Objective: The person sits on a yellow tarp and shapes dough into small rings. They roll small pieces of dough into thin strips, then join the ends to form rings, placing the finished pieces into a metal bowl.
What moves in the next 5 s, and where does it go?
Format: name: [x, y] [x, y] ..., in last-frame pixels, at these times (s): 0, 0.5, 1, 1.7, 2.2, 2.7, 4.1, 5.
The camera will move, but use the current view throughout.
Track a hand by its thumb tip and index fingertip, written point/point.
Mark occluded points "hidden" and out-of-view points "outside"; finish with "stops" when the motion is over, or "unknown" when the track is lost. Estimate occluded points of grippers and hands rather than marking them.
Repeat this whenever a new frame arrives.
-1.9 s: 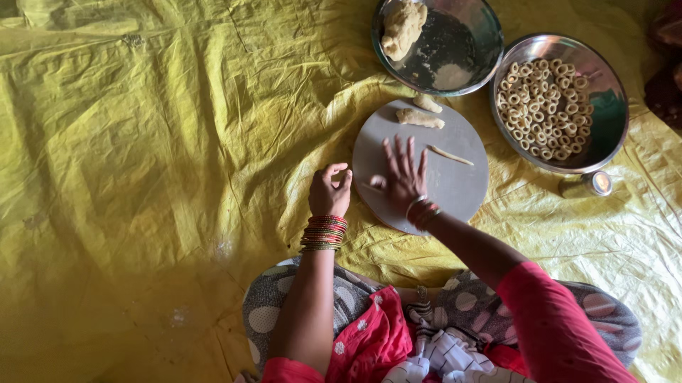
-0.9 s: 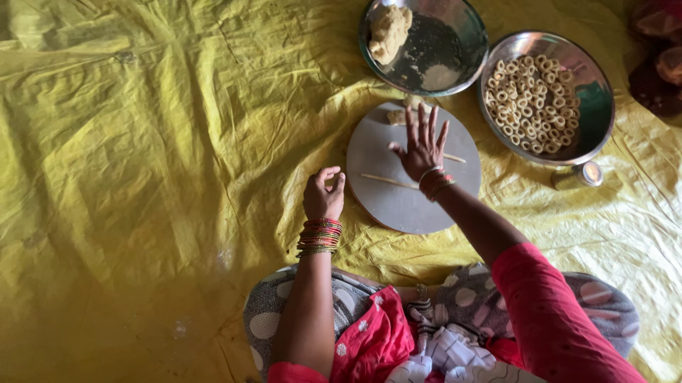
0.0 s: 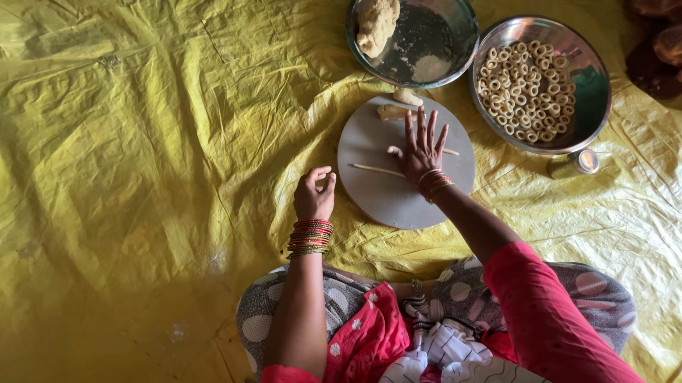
long thin dough strip: [390, 172] [389, 195] [385, 204] [391, 182] [387, 184] [387, 190] [381, 187] [394, 169]
right hand: [381, 143]/[408, 103] [401, 144]/[430, 103] [374, 200]/[388, 156] [395, 150]/[418, 109] [382, 176]/[398, 132] [377, 189]/[389, 144] [359, 181]/[367, 136] [422, 175]/[423, 173]

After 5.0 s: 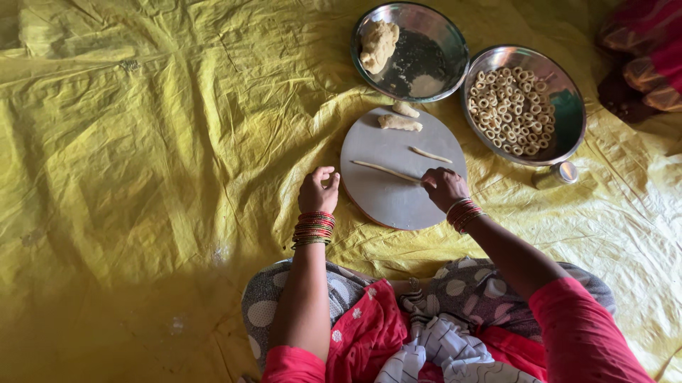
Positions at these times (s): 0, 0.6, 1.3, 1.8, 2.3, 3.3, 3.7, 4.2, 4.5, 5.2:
long thin dough strip: [392, 172] [411, 188] [406, 180] [401, 192] hidden hidden hidden [380, 193] [382, 190] [385, 183]
right hand: [419, 179]/[420, 177] [428, 179]/[440, 172] [386, 155]/[408, 122] [381, 157]/[404, 125] [362, 170]/[383, 134] [348, 161]/[362, 120] [354, 143]/[374, 108] [347, 145]/[365, 111] [338, 168]/[350, 132] [349, 142]/[368, 106]

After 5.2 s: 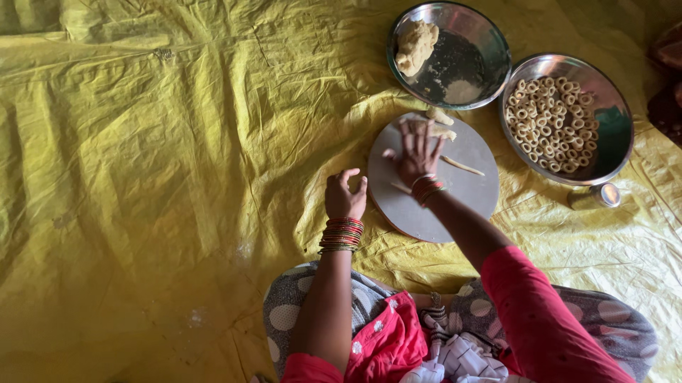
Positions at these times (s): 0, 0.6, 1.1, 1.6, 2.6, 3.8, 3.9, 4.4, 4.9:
long thin dough strip: [413, 193] [436, 197] [422, 191] [417, 198] [428, 188] [437, 190] stops
left hand: [365, 178]/[355, 173] [357, 191]/[354, 182] [396, 189]/[398, 181] [398, 186]/[398, 185] [429, 169]/[427, 166] [425, 178]/[431, 159] [424, 178]/[431, 159] [418, 183]/[435, 161] [422, 185]/[444, 163]
right hand: [378, 148]/[401, 112] [467, 182]/[479, 164] [428, 205]/[438, 188] [430, 211]/[435, 190] [422, 201]/[417, 190] [438, 192]/[428, 194] [434, 195]/[427, 194] [435, 195]/[430, 190] [439, 188]/[431, 192]

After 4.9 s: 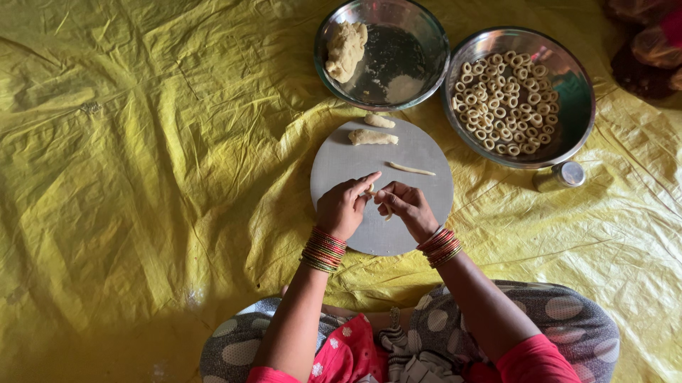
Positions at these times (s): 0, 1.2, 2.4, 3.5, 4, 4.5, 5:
long thin dough strip: [382, 199] [383, 205] [392, 208] stops
left hand: [364, 194]/[378, 169] [362, 194]/[367, 166] [371, 193]/[366, 172] [367, 193]/[365, 181] [369, 194]/[363, 176] [369, 196]/[367, 178] [371, 191]/[372, 180]
right hand: [381, 195]/[377, 198] [376, 201]/[374, 197] [381, 194]/[373, 180] [385, 193]/[377, 189] stops

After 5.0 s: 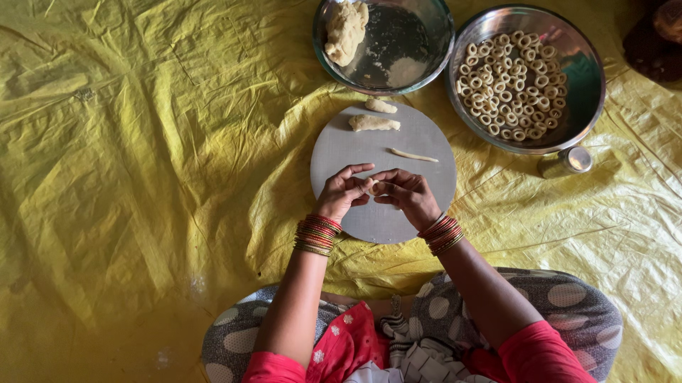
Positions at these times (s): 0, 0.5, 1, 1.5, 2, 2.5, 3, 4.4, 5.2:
long thin dough strip: [395, 203] [396, 204] [397, 206] [397, 206] [396, 205] [396, 205] [396, 204] [393, 189] [393, 189]
left hand: [371, 181]/[373, 169] [369, 179]/[366, 171] [370, 184]/[365, 165] [370, 188]/[363, 167] [368, 185]/[366, 168] [370, 185]/[368, 170] [370, 187]/[363, 162] [370, 197]/[367, 163] [368, 188]/[368, 170]

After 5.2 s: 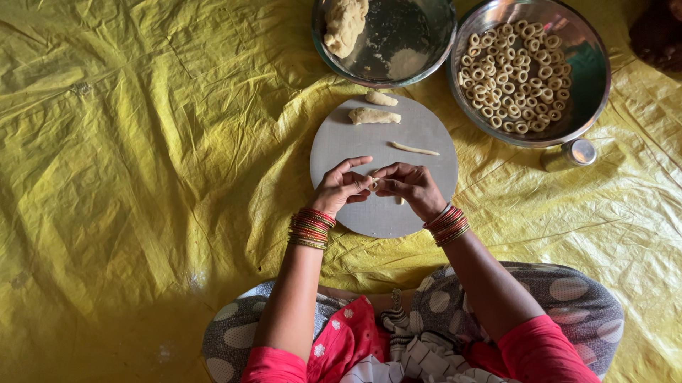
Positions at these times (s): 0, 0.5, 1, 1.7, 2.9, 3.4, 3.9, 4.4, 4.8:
long thin dough strip: [396, 183] [396, 183] [396, 183] [396, 183] [381, 179] [379, 171] [372, 177] [371, 177] [370, 167]
left hand: [370, 180]/[371, 161] [368, 174]/[369, 155] [364, 173]/[358, 158] [361, 180]/[355, 170] [363, 188]/[364, 176] [365, 188]/[360, 174] [366, 183]/[363, 159] [361, 180]/[363, 156] [351, 171]/[350, 149]
right hand: [384, 182]/[378, 178] [383, 182]/[377, 175] [392, 177]/[386, 170] [500, 119]/[511, 106] [379, 182]/[378, 175] [383, 174]/[381, 165] [375, 181]/[367, 169] [370, 190]/[363, 182] [381, 178]/[374, 170]

